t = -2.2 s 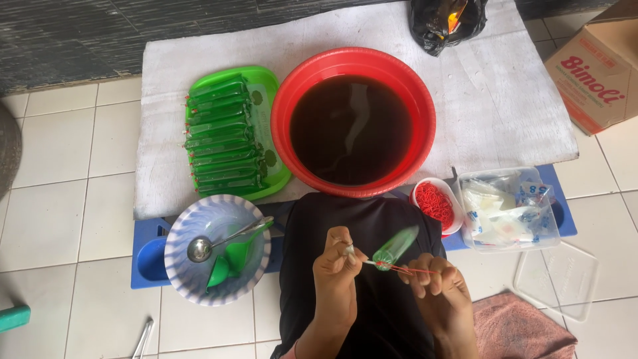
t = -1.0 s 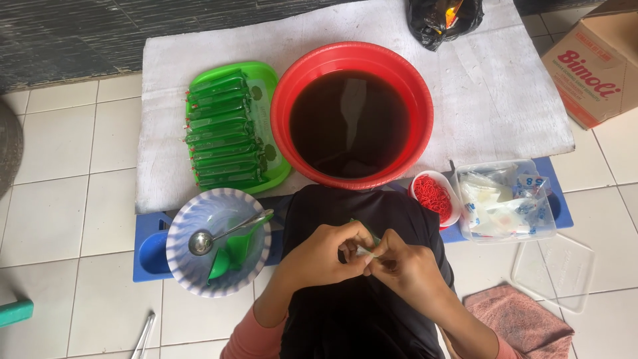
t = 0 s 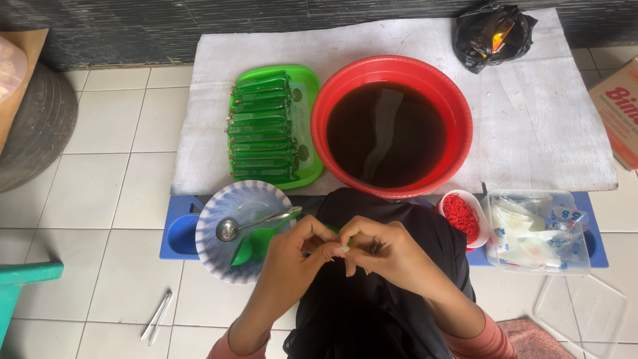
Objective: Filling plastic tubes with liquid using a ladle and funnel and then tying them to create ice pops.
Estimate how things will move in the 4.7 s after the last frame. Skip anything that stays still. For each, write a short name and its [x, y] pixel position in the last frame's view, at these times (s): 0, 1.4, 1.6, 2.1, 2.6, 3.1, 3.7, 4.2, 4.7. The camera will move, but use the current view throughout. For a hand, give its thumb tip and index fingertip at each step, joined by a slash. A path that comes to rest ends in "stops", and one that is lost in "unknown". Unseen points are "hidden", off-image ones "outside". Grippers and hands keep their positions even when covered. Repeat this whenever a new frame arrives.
filled green ice pop tube: [329, 237] [328, 242] [323, 228] [338, 226] [333, 228] [332, 225] [323, 237] [332, 235] [341, 231]
red rubber band: hidden hidden [307, 212] [347, 209] [334, 218] [332, 221] [329, 224] [345, 215] hidden
left hand: [345, 244]/[336, 248] [323, 213]/[325, 212] [302, 202]/[304, 206] [334, 230]/[343, 237] [324, 223]/[322, 217] [321, 224]/[315, 212] [319, 213]/[317, 220] [326, 213]/[330, 224] [330, 218]/[333, 218]
right hand: [338, 254]/[344, 252] [339, 232]/[329, 221] [355, 241]/[363, 240] [343, 208]/[356, 193] [334, 224]/[362, 211] [352, 217]/[345, 212] [356, 229]/[344, 238] [361, 199]/[344, 170] [346, 222]/[364, 172]

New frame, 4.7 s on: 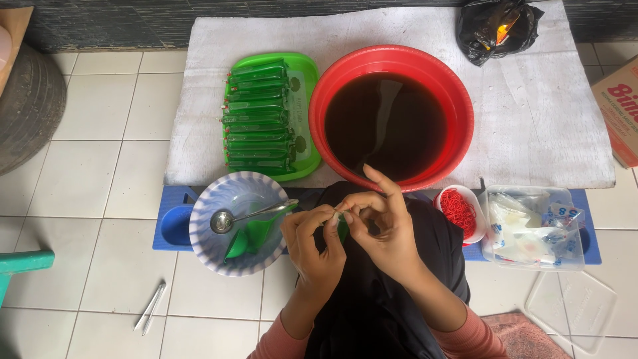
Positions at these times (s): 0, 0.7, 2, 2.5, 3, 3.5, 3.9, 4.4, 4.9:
filled green ice pop tube: [342, 225] [340, 233] [339, 225] [343, 233] [355, 243] [348, 250] [359, 239] [350, 270] [354, 281]
red rubber band: hidden hidden [342, 206] [344, 231] [362, 238] hidden hidden hidden [387, 239]
left hand: [331, 212]/[334, 212] [323, 208]/[323, 205] [341, 200]/[341, 211] [333, 217]/[334, 230] [339, 227]/[344, 247] [344, 232]/[323, 236] [336, 232]/[358, 216] [361, 239]/[366, 227] [376, 253]/[387, 245]
right hand: [347, 217]/[367, 165] [350, 207]/[335, 184] [376, 230]/[364, 168] [379, 217]/[362, 242] [388, 231]/[368, 197] [359, 241]/[370, 202] [362, 236]/[376, 206] [373, 229]/[366, 219] [392, 243]/[388, 236]

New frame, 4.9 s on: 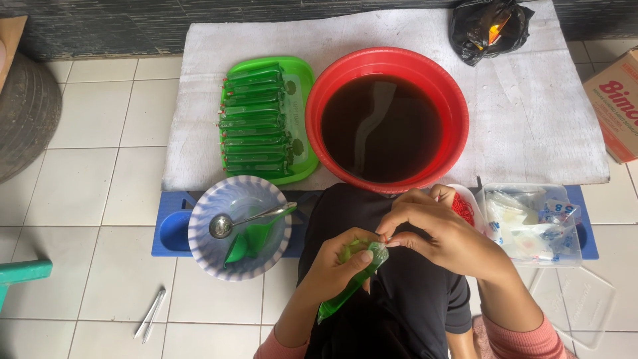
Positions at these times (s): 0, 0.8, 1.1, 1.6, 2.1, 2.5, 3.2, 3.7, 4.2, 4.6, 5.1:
filled green ice pop tube: [351, 283] [285, 200] [261, 150] [250, 123] [255, 130] [249, 131] hidden hidden hidden hidden hidden
red rubber band: [383, 240] [247, 198] hidden hidden hidden hidden hidden hidden hidden hidden hidden
left hand: [372, 254]/[383, 246] [253, 202]/[241, 197] [232, 165]/[222, 160] [248, 121]/[229, 110] [249, 124]/[229, 111] [327, 123]/[316, 96] [498, 229]/[509, 220] [509, 240]/[508, 228] [511, 242]/[508, 231] [512, 243]/[510, 233] [507, 245]/[511, 231]
right hand: [388, 244]/[383, 237] [324, 211]/[322, 206] [299, 138]/[299, 134] [268, 134]/[264, 110] [274, 138]/[270, 110] [331, 139]/[328, 107] [506, 250]/[515, 239] [509, 233]/[518, 229] [509, 238]/[512, 240] [504, 243]/[512, 240] [526, 231]/[522, 230]

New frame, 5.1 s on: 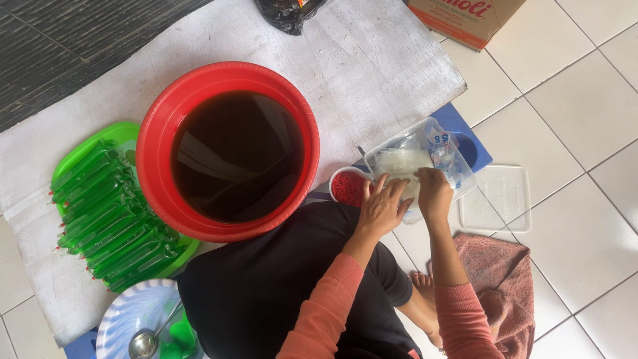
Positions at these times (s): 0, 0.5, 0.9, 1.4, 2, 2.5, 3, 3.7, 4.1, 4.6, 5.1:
clear plastic tube bag: [421, 184] [495, 157] [449, 159] [232, 277] outside outside outside outside outside outside outside
green funnel: [169, 352] [169, 352] [169, 352] [169, 352] [183, 351] [131, 325] [86, 350] outside outside outside outside
green plastic ladle: [182, 331] [182, 331] [182, 331] [182, 331] [182, 331] [182, 331] [182, 331] [182, 331] [182, 331] [176, 338] [157, 336]
left hand: [411, 199]/[408, 183] [413, 200]/[410, 189] [401, 198]/[408, 182] [217, 278]/[228, 260] outside outside outside outside outside outside outside
right hand: [424, 171]/[421, 171] [507, 169]/[498, 164] [458, 174]/[456, 164] [255, 274]/[249, 270] [164, 345]/[159, 356] [137, 337]/[130, 332] outside outside outside [172, 312]/[170, 314] [175, 299]/[170, 304]

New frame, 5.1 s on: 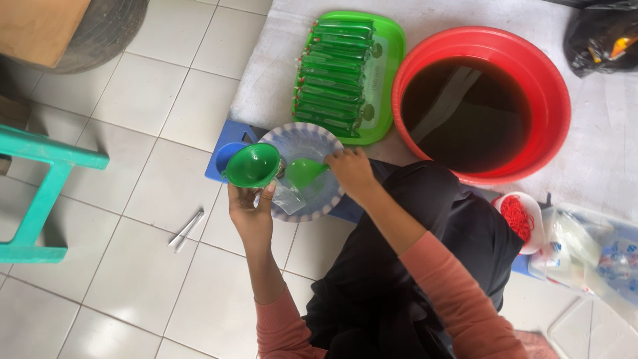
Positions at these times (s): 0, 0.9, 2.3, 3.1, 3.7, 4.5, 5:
clear plastic tube bag: [287, 200] [339, 211] [406, 152] [439, 150] [456, 140] [494, 103] [489, 101]
green funnel: [253, 167] [322, 169] [418, 118] [467, 115] [494, 94] [540, 29] [530, 43]
green plastic ladle: [307, 173] [372, 108] [464, 121] [493, 95] [524, 68] [615, 0] [489, 123]
left hand: [275, 184]/[245, 166] [330, 192]/[298, 160] [404, 143]/[391, 105] [442, 137]/[431, 90] [460, 119]/[449, 61] [502, 73]/[475, 8] [501, 80]/[471, 18]
right hand: [337, 163]/[331, 162] [406, 115]/[406, 111] [493, 130]/[487, 129] [534, 100]/[531, 98] [577, 66]/[572, 68] outside [514, 131]/[509, 131]

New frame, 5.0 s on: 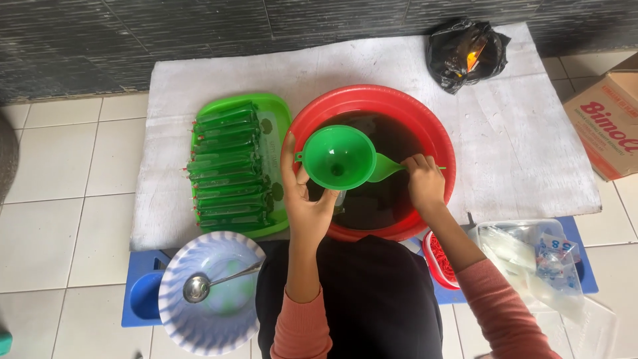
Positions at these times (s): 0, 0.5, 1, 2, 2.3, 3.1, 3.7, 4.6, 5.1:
green plastic ladle: [384, 168] [375, 181] [378, 169] [361, 134] [352, 138] [397, 148] [371, 179] [392, 110] [349, 152]
left hand: [344, 176]/[286, 134] [345, 178]/[292, 137] [336, 179]/[283, 139] [334, 182]/[290, 143] [334, 182]/[290, 143] [336, 180]/[283, 139] [337, 180]/[287, 140] [337, 181]/[293, 144] [335, 182]/[290, 145]
right hand: [409, 166]/[405, 167] [401, 180]/[398, 180] [405, 171]/[403, 168] [427, 121]/[412, 115] [422, 118]/[409, 112] [430, 148]/[424, 148] [397, 179]/[393, 178] [454, 110]/[441, 96] [412, 139]/[400, 129]

